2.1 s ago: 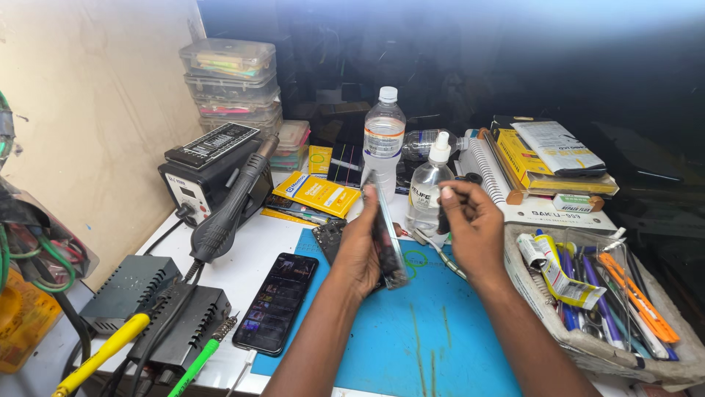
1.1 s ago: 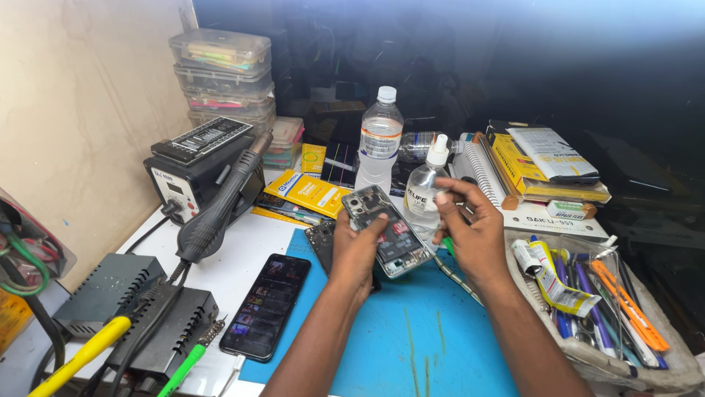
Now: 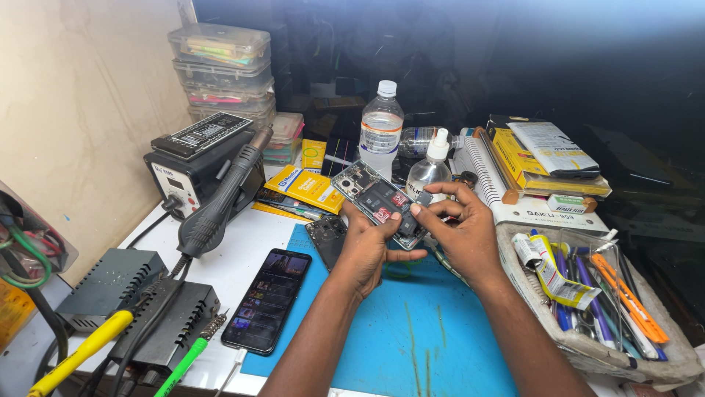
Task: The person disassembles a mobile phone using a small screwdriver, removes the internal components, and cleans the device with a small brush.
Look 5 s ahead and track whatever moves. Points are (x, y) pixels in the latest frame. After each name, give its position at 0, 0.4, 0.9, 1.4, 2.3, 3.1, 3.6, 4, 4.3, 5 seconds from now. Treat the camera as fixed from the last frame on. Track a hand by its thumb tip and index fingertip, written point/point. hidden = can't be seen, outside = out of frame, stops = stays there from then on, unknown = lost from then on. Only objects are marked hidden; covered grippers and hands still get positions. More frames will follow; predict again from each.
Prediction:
opened smartphone with exposed battery: (381, 204) (372, 199) (370, 196) (370, 193) (370, 187) (416, 255) (408, 252) stops
left hand: (398, 214)/(375, 196) (388, 206)/(366, 193) (400, 218)/(365, 192) (402, 217)/(370, 195) (409, 217)/(370, 185) (400, 204)/(410, 213) (403, 203)/(408, 202) (406, 205)/(411, 202) (405, 203)/(409, 201) (388, 193)/(411, 193)
right hand: (415, 211)/(425, 191) (411, 214)/(422, 194) (409, 215)/(419, 195) (411, 212)/(412, 202) (413, 214)/(415, 197) (423, 203)/(424, 194) (430, 202)/(425, 196) stops

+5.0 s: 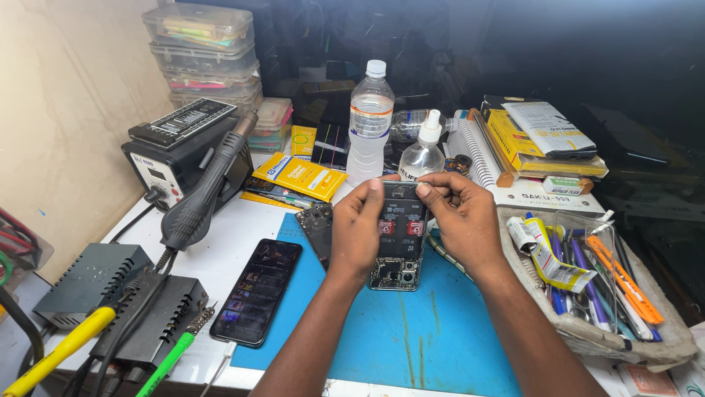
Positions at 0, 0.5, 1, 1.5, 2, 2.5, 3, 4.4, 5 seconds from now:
opened smartphone with exposed battery: (398, 236) (399, 238) (399, 238) (401, 238) (400, 238) (401, 258) (392, 279) (393, 315) (393, 315)
small black phone cover piece: (400, 191) (402, 191) (403, 190) (406, 191) (407, 191) (397, 204) (421, 235) (443, 304) (443, 304)
left hand: (377, 181)/(401, 180) (384, 188)/(401, 182) (385, 187)/(399, 179) (395, 193)/(402, 180) (394, 191)/(403, 182) (394, 198)/(392, 189) (414, 221)/(410, 221) (387, 185)/(389, 197) (353, 178)/(353, 186)
right hand: (420, 189)/(416, 184) (423, 190)/(418, 185) (422, 190)/(418, 185) (417, 194)/(418, 185) (423, 191)/(421, 186) (407, 201)/(402, 198) (421, 188)/(426, 187) (420, 196)/(420, 190) (366, 212)/(371, 212)

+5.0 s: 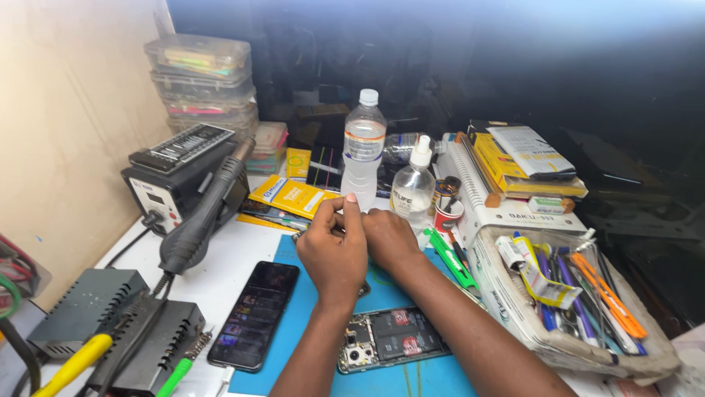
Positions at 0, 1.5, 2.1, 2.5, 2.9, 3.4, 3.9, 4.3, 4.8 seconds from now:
opened smartphone with exposed battery: (391, 337) (391, 337) (399, 348) (387, 339) (386, 338) (388, 340) (395, 342) (399, 344) (410, 340)
small black phone cover piece: (441, 320) (441, 320) (446, 334) (433, 323) (434, 325) (437, 326) (441, 328) (442, 333) (442, 325)
small red screwdriver: hidden (406, 253) (444, 291) (441, 293) (438, 295) (439, 298) (443, 300) (442, 305) (439, 286)
left hand: (351, 198)/(351, 206) (335, 189)/(330, 193) (427, 353)/(415, 301) (411, 356)/(402, 295) (410, 354)/(399, 294) (413, 356)/(404, 291) (415, 357)/(403, 295) (419, 361)/(408, 299) (428, 332)/(407, 289)
right hand: (363, 231)/(367, 230) (404, 262)/(406, 261) (431, 297)/(435, 290) (426, 304)/(433, 292) (425, 307)/(432, 294) (425, 309)/(434, 296) (430, 313)/(436, 301) (433, 315)/(437, 306) (425, 294)/(430, 282)

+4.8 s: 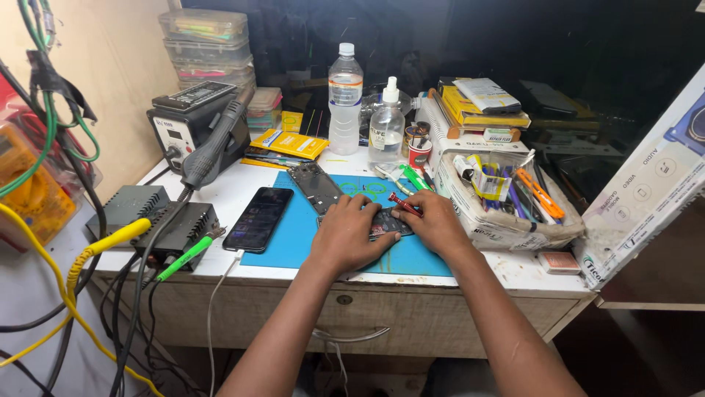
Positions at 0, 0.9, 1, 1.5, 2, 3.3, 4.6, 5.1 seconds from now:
small red screwdriver: (405, 205) (427, 185) (427, 184) (425, 187) (424, 187) (407, 186) stops
left hand: (395, 240)/(376, 209) (401, 253)/(389, 222) (401, 252)/(391, 222) (401, 252)/(393, 224) (401, 253)/(390, 221) stops
right hand: (394, 215)/(399, 206) (421, 182)/(447, 162) (419, 184)/(445, 164) (416, 186)/(441, 166) (415, 186)/(441, 166) (404, 177)/(417, 156) (400, 183)/(421, 159) (398, 184)/(410, 156)

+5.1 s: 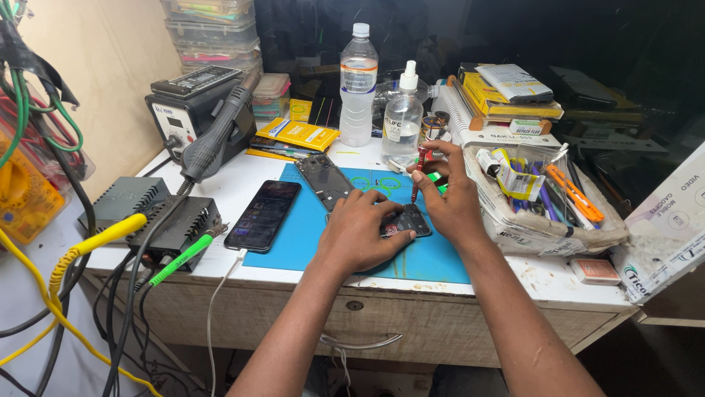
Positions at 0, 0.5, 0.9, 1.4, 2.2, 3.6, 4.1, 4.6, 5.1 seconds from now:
small red screwdriver: (419, 175) (417, 175) (421, 176) (431, 169) (431, 171) (456, 155) (454, 156) (452, 158) (433, 169)
left hand: (412, 239)/(398, 209) (412, 240)/(398, 209) (413, 233)/(398, 203) (333, 187)/(335, 183) (333, 179)/(327, 176) (410, 202)/(409, 201) (412, 203)/(411, 202) (410, 204)/(410, 202) (405, 202)/(408, 201)
right hand: (413, 173)/(426, 146) (407, 176)/(424, 148) (412, 175)/(432, 147) (424, 166)/(445, 141) (426, 166)/(448, 141) (450, 149)/(484, 130) (448, 150)/(482, 130) (445, 151)/(477, 130) (429, 162)/(455, 142)

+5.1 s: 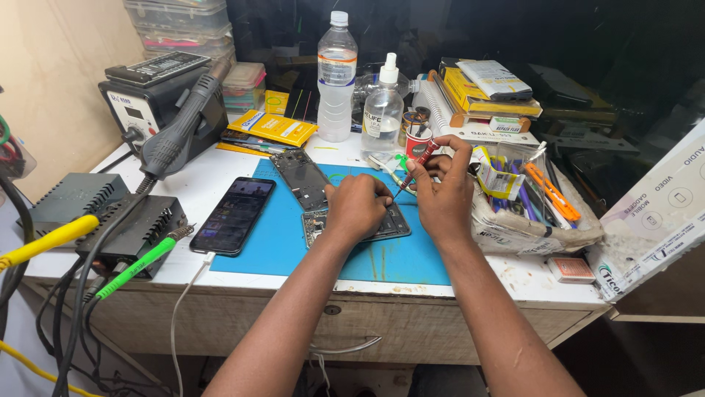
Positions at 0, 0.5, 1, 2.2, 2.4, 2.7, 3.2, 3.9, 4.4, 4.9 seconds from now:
right hand: (411, 162)/(438, 142) (408, 163)/(433, 145) (411, 163)/(436, 143) (411, 164)/(435, 145) (409, 164)/(433, 145) (415, 161)/(426, 139) (405, 160)/(423, 143) (407, 166)/(425, 141) (404, 164)/(416, 136) (401, 166)/(420, 144)

